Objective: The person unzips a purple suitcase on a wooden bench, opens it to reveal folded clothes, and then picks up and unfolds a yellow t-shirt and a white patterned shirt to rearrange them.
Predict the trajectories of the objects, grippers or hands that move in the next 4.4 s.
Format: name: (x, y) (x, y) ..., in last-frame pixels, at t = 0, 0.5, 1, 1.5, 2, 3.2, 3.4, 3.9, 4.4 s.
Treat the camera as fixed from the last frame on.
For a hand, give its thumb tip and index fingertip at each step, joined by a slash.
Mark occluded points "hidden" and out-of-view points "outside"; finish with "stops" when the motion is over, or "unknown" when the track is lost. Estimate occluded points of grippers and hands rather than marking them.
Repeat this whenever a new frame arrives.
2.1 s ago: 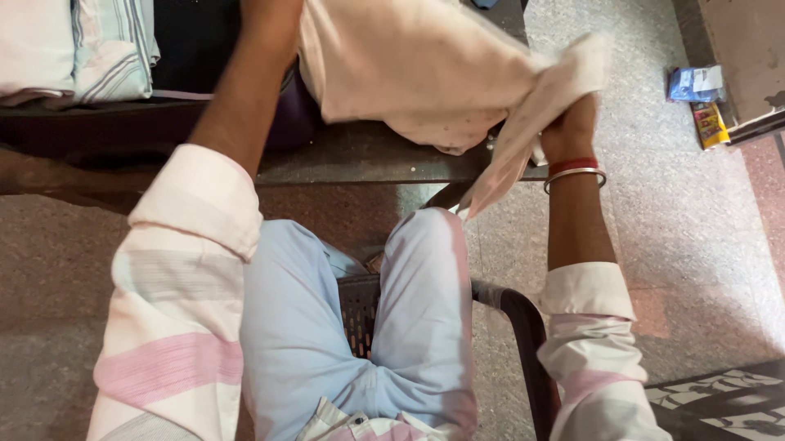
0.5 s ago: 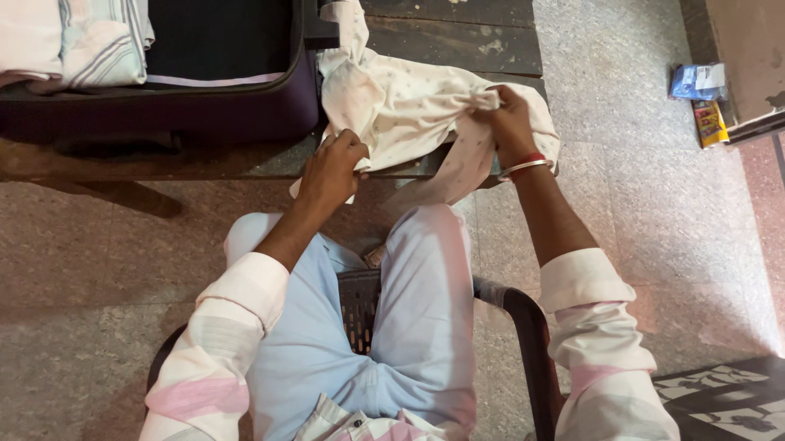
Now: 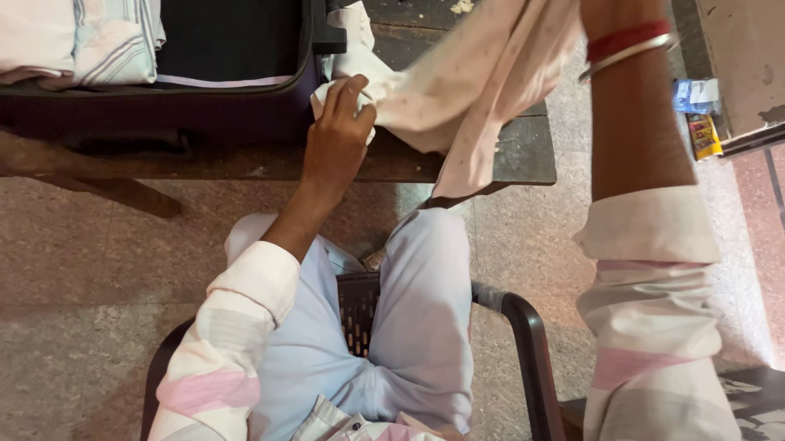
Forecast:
white patterned shirt: (460, 80) (441, 107) (435, 109) (428, 117) (434, 112) (437, 124) (436, 121) (442, 111) (443, 112)
left hand: (362, 118)/(367, 118) (351, 166)/(362, 155) (379, 176)/(374, 141) (370, 166)/(384, 152) (365, 154)/(369, 127) (390, 179)/(393, 146) (394, 177)/(393, 143) (401, 189)/(395, 142) (400, 194)/(395, 143)

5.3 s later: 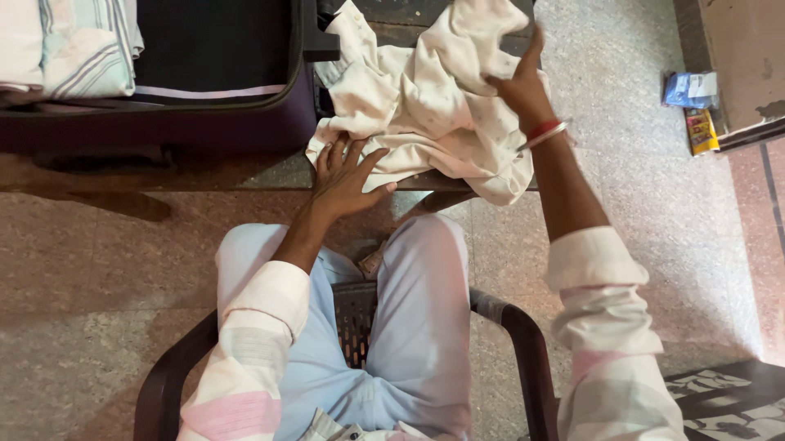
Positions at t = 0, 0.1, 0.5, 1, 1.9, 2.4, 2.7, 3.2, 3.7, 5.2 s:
white patterned shirt: (432, 104) (431, 104) (436, 108) (431, 118) (430, 97) (442, 97) (436, 96) (426, 100) (420, 103) (383, 97)
left hand: (393, 190)/(385, 149) (394, 189)/(386, 150) (379, 176)/(378, 154) (389, 90)/(385, 73) (381, 41)/(384, 20) (421, 117)/(429, 78) (391, 107)/(417, 75) (386, 170)/(387, 143) (356, 130)/(355, 129) (379, 157)/(374, 148)
right hand: (484, 79)/(527, 30) (476, 126)/(514, 73) (465, 158)/(489, 129) (478, 138)/(480, 147) (480, 148)/(478, 152) (480, 135)/(480, 146) (480, 136)/(480, 146) (489, 124)/(483, 143) (464, 176)/(467, 151) (412, 163)/(419, 151)

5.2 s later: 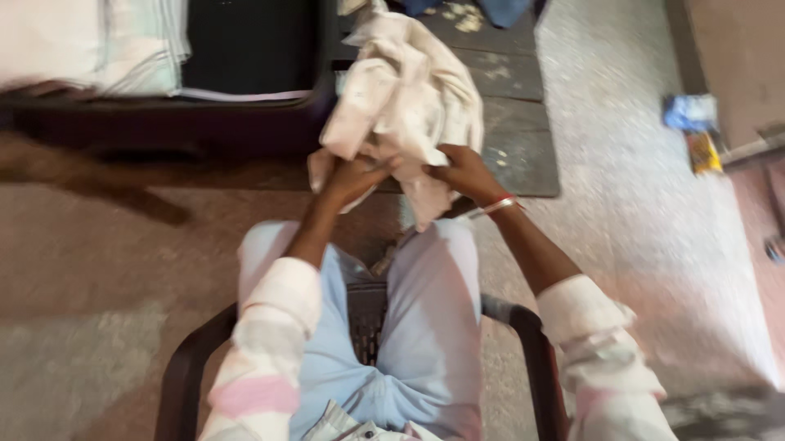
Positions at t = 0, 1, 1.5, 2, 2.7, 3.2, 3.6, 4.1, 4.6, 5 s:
white patterned shirt: (405, 108) (417, 120) (417, 120) (434, 121) (457, 104) (456, 122) (444, 144) (478, 76) (436, 112) (451, 120)
left hand: (398, 163)/(393, 155) (401, 134)/(394, 131) (420, 140)/(389, 107) (437, 106)/(422, 95) (446, 142)/(392, 101) (417, 133)/(382, 86) (438, 178)/(406, 102) (432, 76)/(438, 29) outside (404, 162)/(430, 100)
right hand: (430, 170)/(436, 159) (424, 153)/(425, 119) (443, 142)/(427, 125) (457, 148)/(458, 103) (501, 79)/(522, 45) (489, 102)/(479, 46) (449, 163)/(456, 127) (511, 66)/(534, 46) (576, 87)/(591, 74) (478, 149)/(495, 93)

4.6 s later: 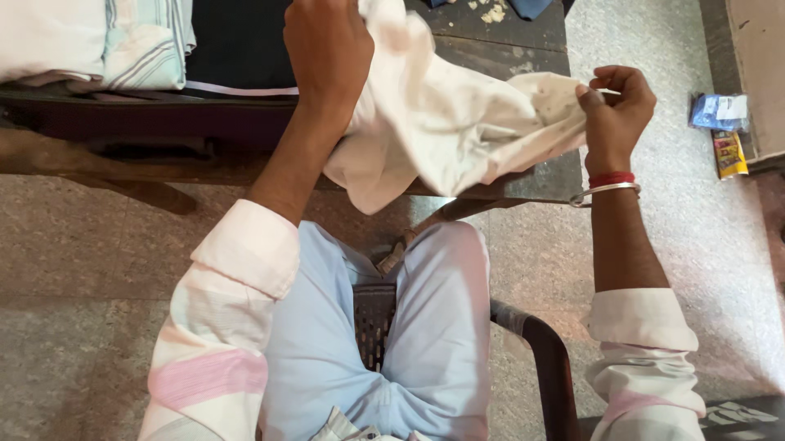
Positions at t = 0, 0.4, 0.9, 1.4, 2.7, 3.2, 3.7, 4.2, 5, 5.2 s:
white patterned shirt: (435, 116) (451, 124) (451, 129) (444, 73) (447, 126) (468, 116) (488, 107) (459, 136) (463, 106) (477, 90)
left hand: outside (402, 167)/(429, 103) (382, 161)/(415, 131) (385, 142)/(401, 107) (413, 140)/(420, 71) unknown
right hand: (582, 90)/(598, 77) (479, 153)/(497, 96) (486, 114)/(488, 105) unknown

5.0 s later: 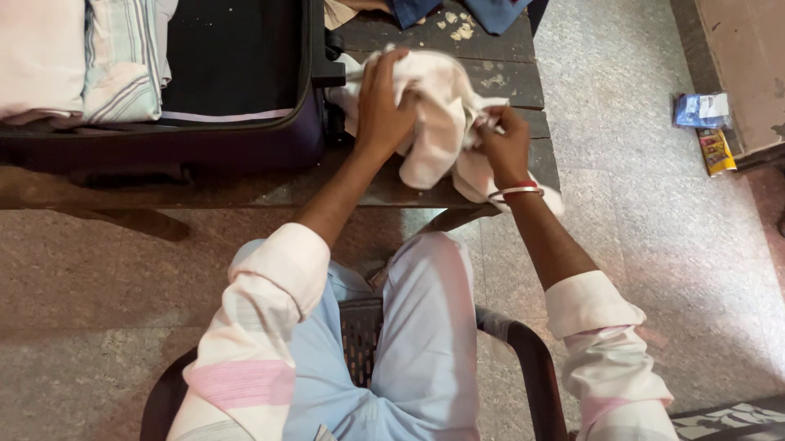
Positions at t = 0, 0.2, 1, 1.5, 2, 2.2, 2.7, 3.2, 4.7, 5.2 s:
white patterned shirt: (439, 123) (449, 107) (445, 113) (451, 124) (449, 135) (451, 138) (445, 144) (440, 154) (428, 143) (427, 133)
left hand: (407, 102)/(408, 59) (428, 88)/(415, 27) (414, 148)/(412, 125) (415, 143)/(403, 112) (411, 183)/(409, 153) (421, 180)/(416, 160) (380, 70)/(380, 59) (412, 152)/(426, 132) unknown
right hand: (473, 124)/(478, 116) (485, 100)/(500, 72) (445, 170)/(462, 132) (500, 147)/(495, 135) (482, 157)/(491, 135) (479, 162)/(498, 132) (486, 171)/(487, 144) (500, 174)/(500, 149) (499, 157)/(503, 156) (500, 156)/(504, 155)

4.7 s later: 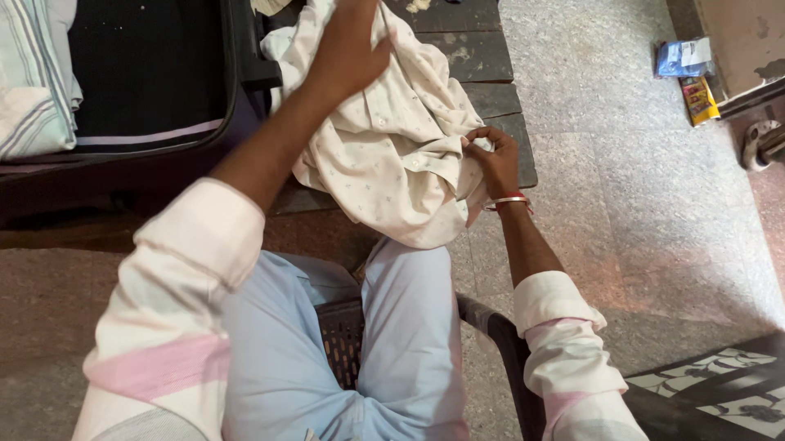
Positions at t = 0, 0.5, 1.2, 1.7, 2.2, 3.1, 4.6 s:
white patterned shirt: (386, 135) (382, 126) (383, 124) (383, 127) (383, 127) (382, 127) (391, 108)
right hand: (463, 144)/(468, 143) (465, 143)/(469, 142) (473, 136)/(470, 142) (475, 136)/(472, 141) (470, 136)/(470, 141) (454, 126)/(474, 114) outside

